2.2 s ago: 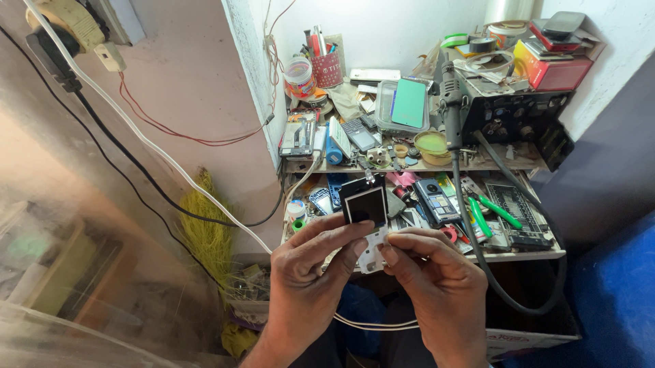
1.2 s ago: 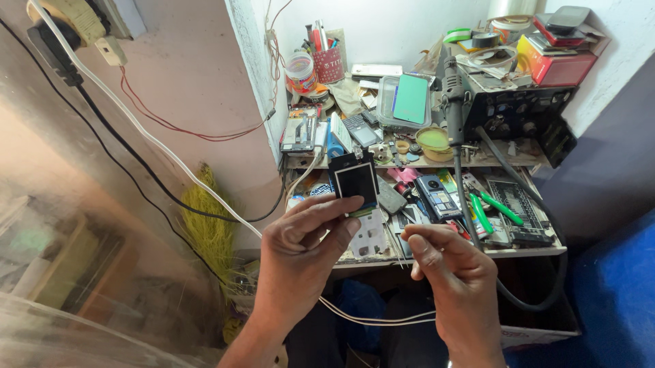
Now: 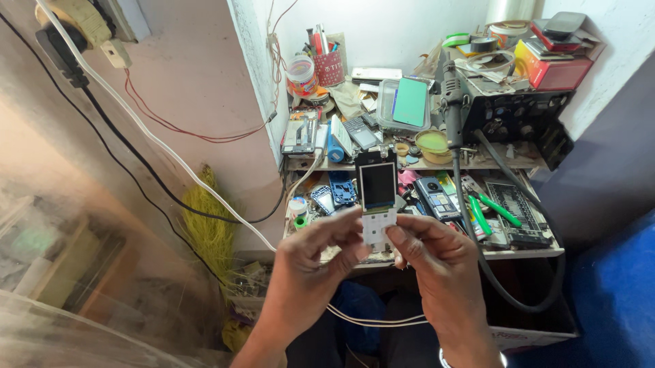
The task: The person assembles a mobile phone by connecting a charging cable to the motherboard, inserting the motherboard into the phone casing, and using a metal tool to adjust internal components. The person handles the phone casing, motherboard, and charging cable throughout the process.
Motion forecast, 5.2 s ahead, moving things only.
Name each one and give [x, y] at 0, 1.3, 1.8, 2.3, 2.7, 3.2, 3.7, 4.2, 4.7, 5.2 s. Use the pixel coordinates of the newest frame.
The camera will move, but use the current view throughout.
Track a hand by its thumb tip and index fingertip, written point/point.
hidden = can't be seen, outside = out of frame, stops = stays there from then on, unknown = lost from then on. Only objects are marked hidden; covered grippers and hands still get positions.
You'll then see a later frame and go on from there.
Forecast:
phone motherboard with screen and white keypad: [378, 201] [376, 214] [375, 216] [366, 202] [375, 201] [376, 199] [372, 298] [401, 358] [468, 317] [475, 305]
blue phone back casing: [342, 189] [342, 189] [342, 189] [342, 189] [342, 189] [342, 189] [342, 189] [342, 189] [342, 189] [363, 168]
left hand: [369, 250]/[362, 205] [362, 257]/[366, 234] [369, 248]/[368, 233] [361, 231]/[358, 223] [367, 229]/[367, 219] [363, 230]/[366, 217] [359, 311]/[358, 310] [393, 356]/[385, 356] [369, 197]/[343, 181] [366, 191]/[338, 164]
right hand: [397, 235]/[393, 221] [393, 247]/[393, 229] [391, 249]/[389, 233] [418, 232]/[404, 215] [394, 229]/[390, 213] [393, 227]/[390, 213] [411, 311]/[417, 286] outside/[412, 362] [495, 347]/[472, 318] [502, 324]/[455, 312]

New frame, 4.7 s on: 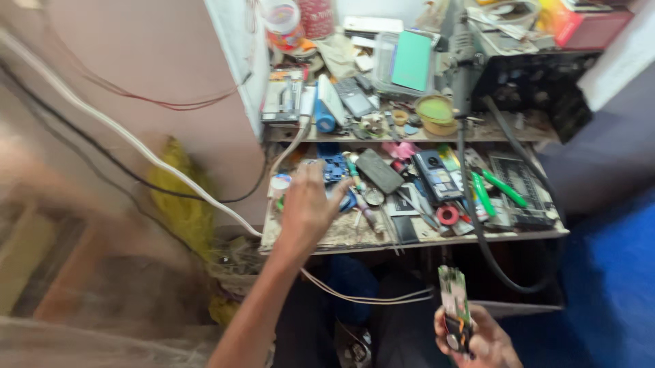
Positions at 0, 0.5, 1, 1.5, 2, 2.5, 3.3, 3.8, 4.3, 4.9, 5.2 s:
phone motherboard with screen and white keypad: [454, 308] [463, 298] [466, 295] [479, 308] [390, 347] [376, 352] [376, 350] outside outside outside outside
blue phone back casing: [333, 164] [341, 154] [331, 153] [369, 271] [370, 341] [366, 350] [370, 348] outside outside outside outside
left hand: [352, 184]/[322, 164] [348, 172]/[316, 141] [333, 171]/[304, 122] [345, 292]/[314, 210] [347, 356]/[339, 280] [343, 361]/[350, 295] [345, 341]/[353, 320] [355, 349]/[349, 319] [356, 353]/[357, 337] [357, 353]/[365, 342] [361, 355]/[364, 347]
right hand: [482, 340]/[458, 307] [492, 320]/[442, 304] [493, 318]/[446, 293] [510, 343]/[471, 306] outside/[402, 346] outside/[390, 354] outside/[386, 353] [382, 355]/[377, 343] [379, 358]/[375, 354] [378, 357]/[371, 354] [379, 350]/[370, 341]

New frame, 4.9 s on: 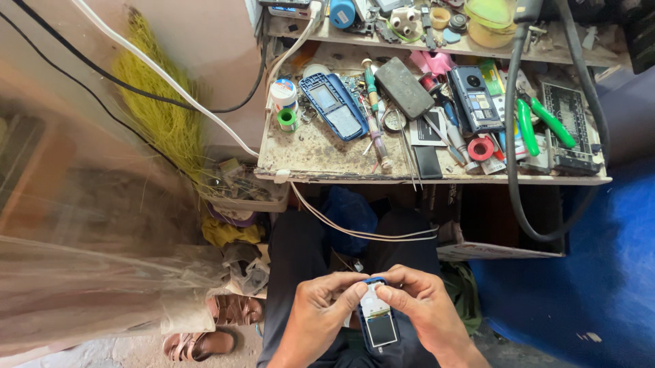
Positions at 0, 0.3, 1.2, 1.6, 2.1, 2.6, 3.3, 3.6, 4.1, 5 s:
phone motherboard with screen and white keypad: [378, 315] [374, 307] [364, 307] [367, 291] [371, 290] [366, 274] [361, 268] [359, 279] [367, 293] [370, 308]
blue phone back casing: [378, 315] [374, 308] [364, 307] [367, 292] [371, 290] [364, 273] [360, 268] [359, 278] [367, 289] [369, 305]
left hand: [363, 287]/[370, 276] [366, 289]/[369, 280] [361, 271]/[363, 271] [362, 279]/[365, 275] [374, 273]/[371, 268] [345, 263]/[334, 234] [363, 284]/[342, 245] [340, 262]/[342, 243] [358, 287]/[358, 270] [358, 293]/[358, 278]
right hand: [383, 291]/[375, 287] [384, 284]/[375, 275] [384, 281]/[370, 270] [381, 283]/[372, 272] [386, 275]/[377, 260] [380, 286]/[372, 269] [377, 286]/[372, 265] [373, 292]/[367, 272] [378, 278]/[370, 264] [373, 282]/[365, 274]

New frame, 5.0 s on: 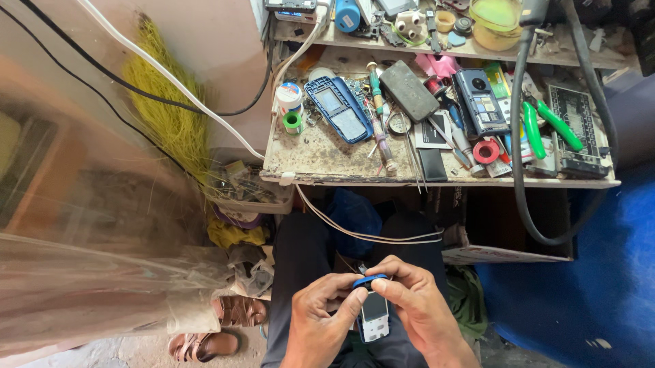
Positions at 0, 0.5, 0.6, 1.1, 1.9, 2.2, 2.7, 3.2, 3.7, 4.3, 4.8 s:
phone motherboard with screen and white keypad: [374, 310] [367, 307] [367, 301] [363, 296] [368, 310] [364, 310] [367, 318] [363, 301] [360, 307] [361, 273] [362, 271]
blue phone back casing: [372, 307] [366, 305] [366, 300] [362, 294] [367, 308] [365, 308] [368, 315] [363, 300] [360, 306] [361, 271] [362, 269]
right hand: [377, 284]/[369, 276] [376, 290]/[366, 273] [377, 284]/[368, 267] [372, 294]/[364, 288] [375, 288]/[367, 286] [375, 296]/[364, 277] [377, 290]/[374, 289] [384, 283]/[373, 272] [379, 283]/[371, 277] [382, 274]/[370, 264] [379, 286]/[369, 283]

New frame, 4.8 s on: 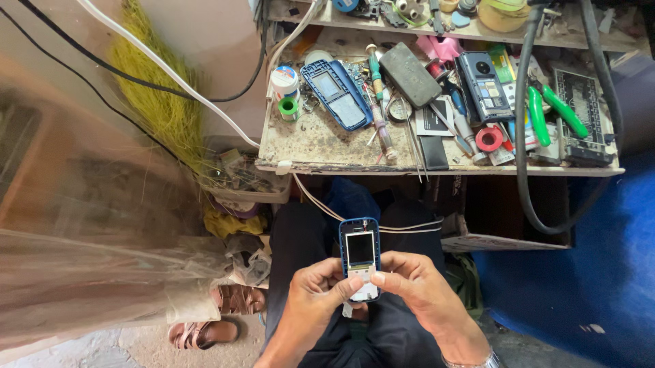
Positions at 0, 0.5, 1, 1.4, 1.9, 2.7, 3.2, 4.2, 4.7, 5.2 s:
phone motherboard with screen and white keypad: [360, 262] [354, 248] [358, 240] [356, 243] [358, 244] [372, 291] [365, 300] [367, 308] [324, 301] [328, 302]
blue phone back casing: [360, 260] [354, 246] [358, 239] [356, 242] [358, 243] [372, 287] [366, 296] [367, 306] [325, 301] [329, 303]
metal tweezers: [419, 153] [419, 153] [419, 153] [419, 153] [419, 153] [419, 153] [419, 153] [419, 153] [413, 135] [401, 242]
left hand: [357, 280]/[363, 275] [357, 266]/[359, 259] [360, 270]/[362, 272] [354, 262]/[357, 266] [356, 271]/[357, 275] [347, 284]/[351, 274] [353, 287]/[357, 278] [354, 290]/[353, 281] [315, 268]/[319, 255] [329, 276]/[322, 248]
right hand: [378, 277]/[367, 274] [378, 269]/[365, 263] [374, 270]/[363, 263] [374, 271]/[362, 266] [369, 271]/[360, 267] [365, 283]/[365, 270] [361, 291]/[366, 281] [364, 290]/[361, 284] [410, 139]/[425, 142] [375, 255]/[378, 243]

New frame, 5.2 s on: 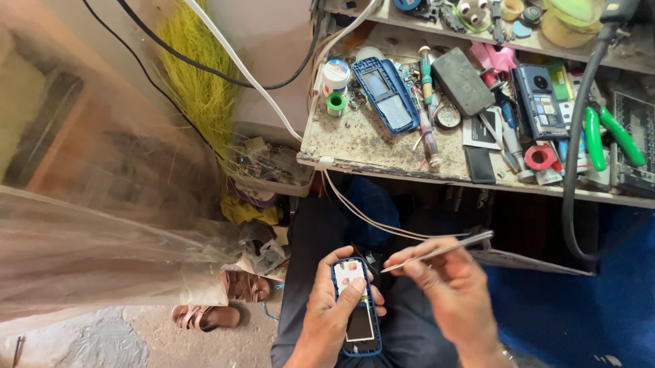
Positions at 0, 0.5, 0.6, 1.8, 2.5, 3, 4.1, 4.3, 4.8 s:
metal tweezers: [438, 252] [418, 284] [418, 285] [382, 333] [371, 332] [393, 270] [390, 273] [387, 270] [392, 277]
left hand: [360, 279]/[352, 249] [362, 283]/[351, 253] [363, 284]/[352, 255] [356, 286]/[346, 267] [349, 276]/[341, 269] [353, 280]/[352, 263] [347, 284]/[350, 271] [345, 283]/[349, 272] [351, 290]/[354, 275]
right hand: [411, 263]/[415, 251] [390, 283]/[390, 273] [391, 284]/[392, 274] [368, 318]/[367, 302] [366, 320]/[363, 309] [370, 284]/[368, 272] [369, 280]/[363, 277] [367, 284]/[360, 277] [369, 283]/[370, 282]

